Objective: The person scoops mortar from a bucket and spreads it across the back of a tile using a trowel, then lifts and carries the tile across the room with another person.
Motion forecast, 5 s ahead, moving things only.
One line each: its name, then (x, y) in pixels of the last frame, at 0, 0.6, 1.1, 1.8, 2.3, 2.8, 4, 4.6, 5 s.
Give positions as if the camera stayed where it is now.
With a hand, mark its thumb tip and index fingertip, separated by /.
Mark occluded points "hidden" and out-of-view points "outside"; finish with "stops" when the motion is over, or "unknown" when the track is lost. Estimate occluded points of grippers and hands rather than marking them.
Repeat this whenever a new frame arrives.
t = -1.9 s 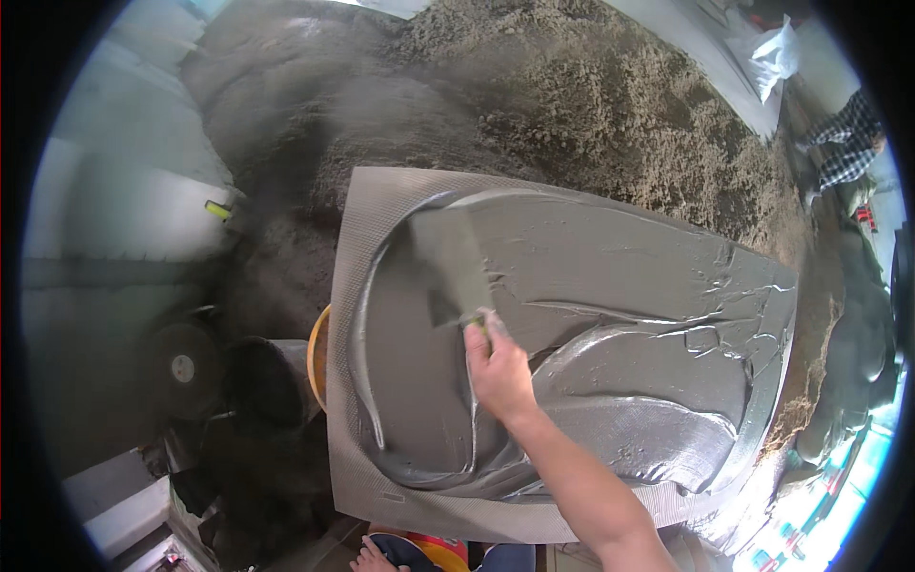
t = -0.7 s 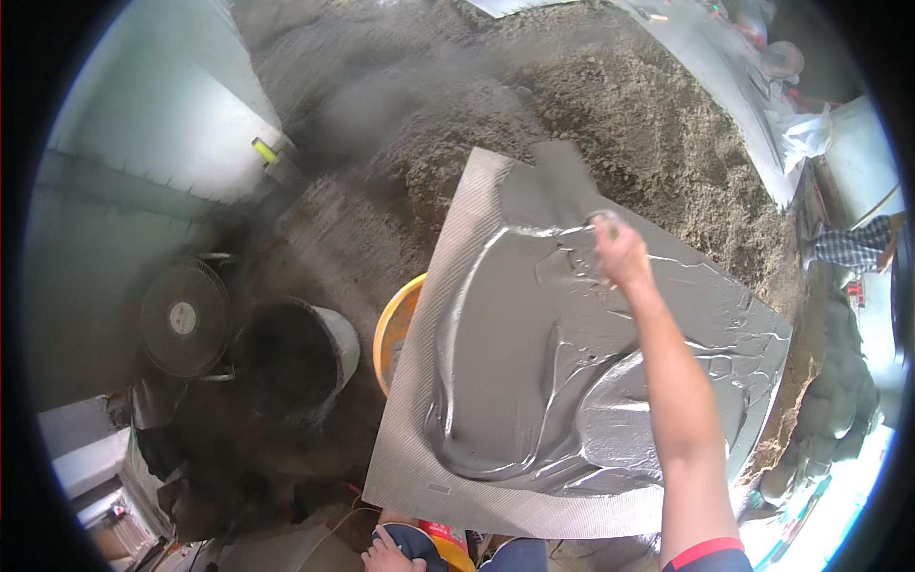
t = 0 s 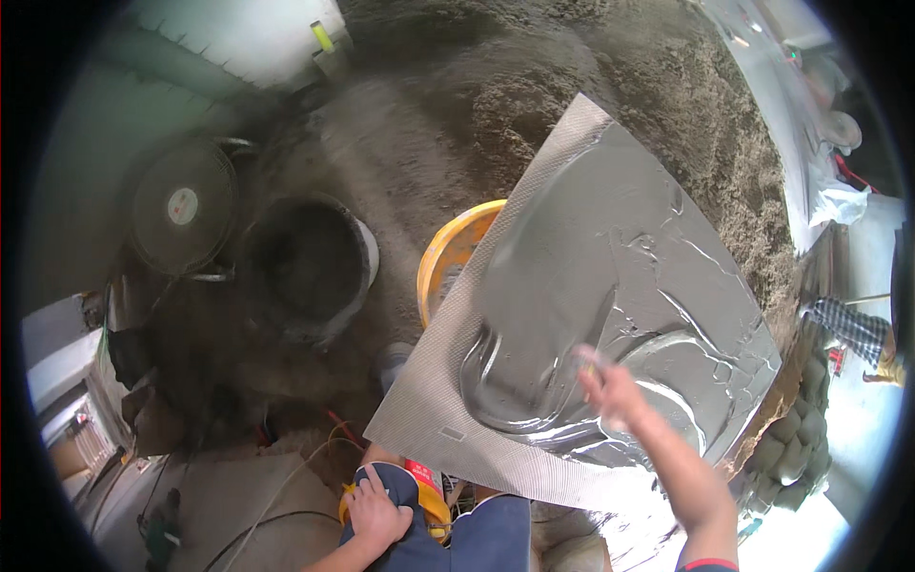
steel trowel with green handle: (550, 326) (631, 203) (538, 179) (696, 173) (526, 362) (605, 144) (619, 468) (657, 497) (638, 490)
left hand: (405, 510)/(365, 467) (404, 508)/(366, 464) (402, 504)/(364, 459) (397, 506)/(358, 460) (395, 504)/(360, 459) (397, 506)/(362, 462) (365, 492)/(350, 441) (386, 484)/(374, 433) (371, 479)/(359, 430)
right hand: (580, 377)/(580, 353) (640, 255)/(656, 228) (569, 210)/(580, 205) (688, 191)/(702, 194) (554, 411)/(562, 381) (628, 190)/(641, 185) (604, 483)/(580, 478) (648, 513)/(641, 517) (630, 509)/(610, 517)

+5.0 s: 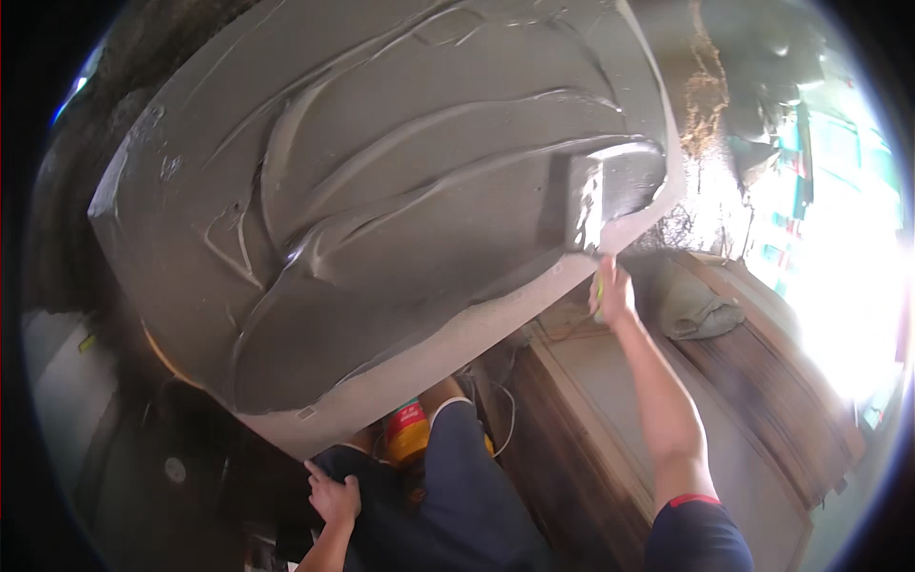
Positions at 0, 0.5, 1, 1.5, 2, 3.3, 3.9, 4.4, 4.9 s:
steel trowel with green handle: (588, 226) (350, 397) (461, 214) (329, 398) (267, 262) (259, 370) (237, 399) (368, 418) (340, 441)
left hand: (347, 481)/(302, 463) (366, 485)/(323, 471) (374, 485)/(333, 473) (379, 484)/(338, 473) (384, 487)/(347, 477) (378, 486)/(345, 478) (379, 485)/(345, 478) (379, 491)/(344, 484) (379, 494)/(343, 487)
right hand: (604, 256)/(594, 283) (379, 439)/(402, 422) (475, 259)/(496, 270) (359, 420)/(381, 399) (306, 317)/(333, 284) (278, 389)/(269, 359) (260, 413)/(257, 387) (407, 441)/(405, 420) (380, 473)/(385, 449)

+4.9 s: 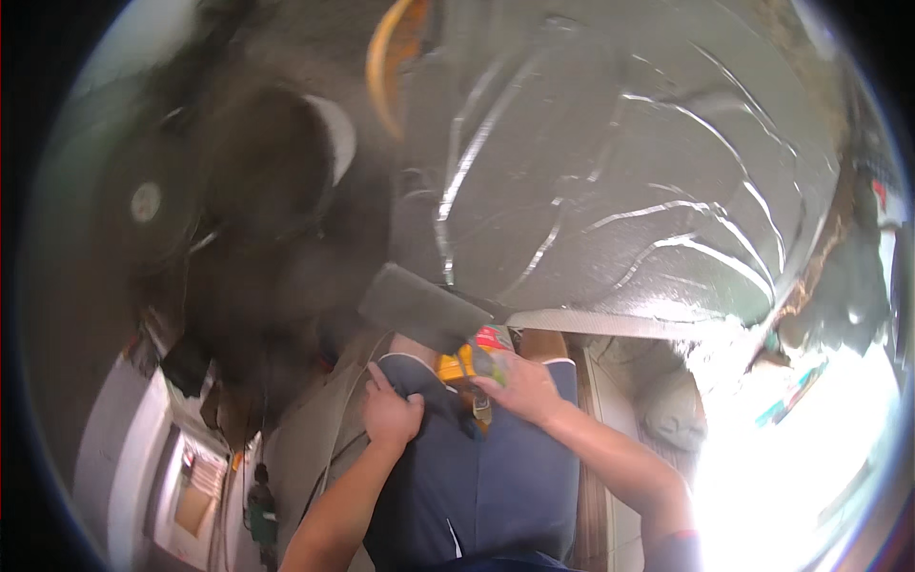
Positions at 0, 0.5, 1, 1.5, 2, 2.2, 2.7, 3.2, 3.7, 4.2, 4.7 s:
steel trowel with green handle: (440, 319) (616, 312) (692, 357) (682, 353) (733, 277) (693, 222) (582, 295) (640, 296) (520, 351) (505, 337) (547, 320)
left hand: (412, 398)/(366, 365) (391, 389)/(351, 347) (394, 379)/(359, 333) unknown
right hand: (474, 382)/(490, 359) (585, 353)/(592, 356) (676, 380)/(659, 380) (677, 372)/(660, 374) (732, 306)/(710, 315) (701, 270)/(679, 287) (582, 341)/(589, 345) (641, 346)/(635, 348) (552, 393)/(567, 380) (533, 383)/(549, 366) (568, 373)/(584, 365)

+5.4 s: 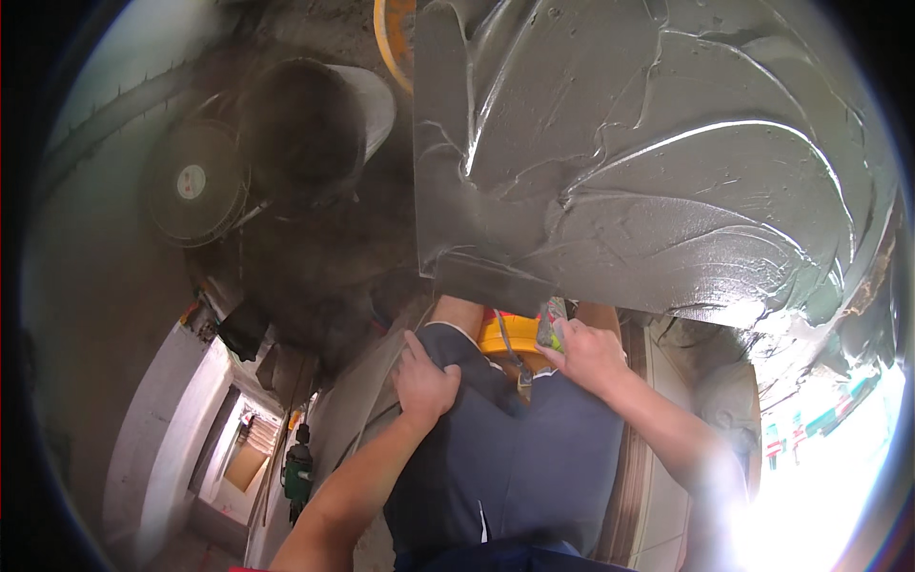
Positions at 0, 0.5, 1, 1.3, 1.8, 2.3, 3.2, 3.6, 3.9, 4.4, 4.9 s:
steel trowel with green handle: (508, 293) (489, 267) (677, 314) (712, 360) (723, 345) (773, 352) (733, 318) (680, 334) (767, 342) (735, 341) (731, 329)
left hand: (448, 368)/(403, 334) (447, 367)/(402, 330) (422, 353)/(384, 309) (424, 347)/(387, 301) (429, 344)/(395, 295) (432, 341)/(396, 293) (430, 345)/(401, 290) (429, 342)/(398, 286) (435, 342)/(406, 285) (452, 344)/(409, 292) (455, 341)/(417, 287)
right hand: (542, 352)/(565, 336) (496, 345)/(519, 327) (648, 357)/(651, 360) (682, 378)/(673, 385) (708, 369)/(689, 371) (753, 396)/(735, 382) (717, 306)/(715, 303) (661, 320)/(664, 327) (751, 325)/(753, 335) (716, 318)/(710, 324) (713, 367)/(704, 368)

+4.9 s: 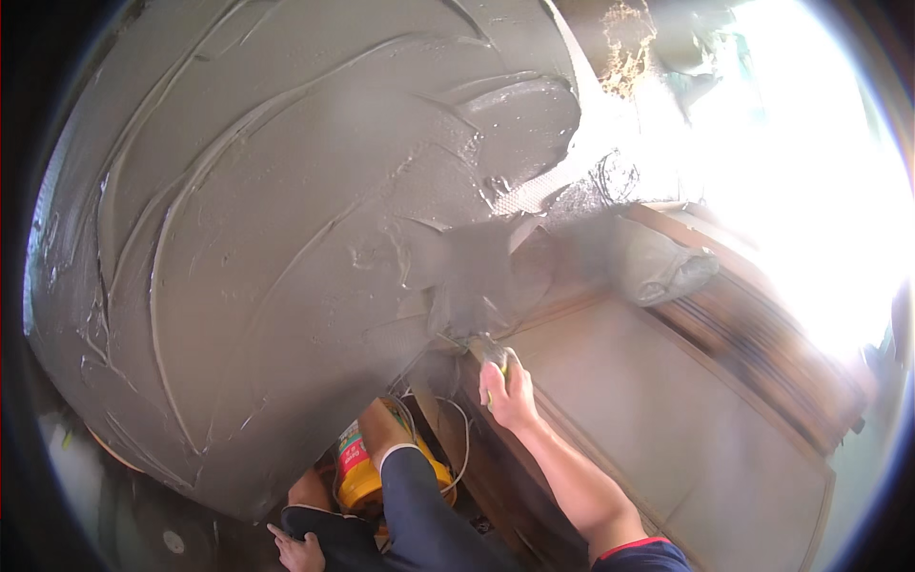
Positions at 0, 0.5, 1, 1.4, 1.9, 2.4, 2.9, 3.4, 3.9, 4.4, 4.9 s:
steel trowel with green handle: (476, 300) (589, 217) (585, 249) (261, 334) (242, 459) (177, 419) (329, 89) (283, 186) (257, 314) (569, 161) (387, 224)
left hand: (309, 535)/(264, 525) (306, 535)/(261, 527) (319, 534)/(272, 526) (319, 536)/(278, 529) (322, 541)/(282, 530) (325, 535)/(285, 525) (320, 534)/(278, 526) (317, 532)/(273, 524) (312, 529)/(265, 521) (306, 525)/(260, 518) (303, 526)/(255, 516)
right hand: (494, 359)/(495, 364) (592, 253)/(575, 265) (594, 280)/(578, 292) (305, 397)/(309, 403) (275, 482)/(281, 457) (213, 465)/(226, 448) (328, 135)/(370, 131) (287, 255)/(304, 270) (282, 367)/(312, 353) (581, 183)/(566, 202) (436, 274)/(450, 273)

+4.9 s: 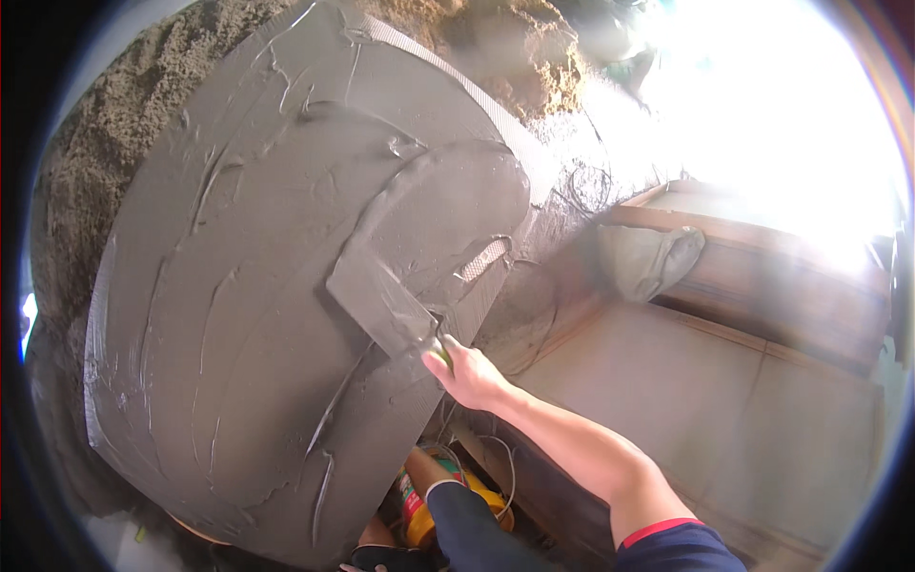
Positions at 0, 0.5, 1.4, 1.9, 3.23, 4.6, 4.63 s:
steel trowel with green handle: (392, 312) (480, 275) (542, 287) (539, 205) (305, 219) (562, 211) (567, 213)
right hand: (437, 341)/(452, 335) (499, 306)/(496, 322) (549, 320)/(553, 324) (560, 224)/(548, 237) (347, 264)/(375, 260) (574, 230)/(562, 245) (577, 234)/(566, 249)

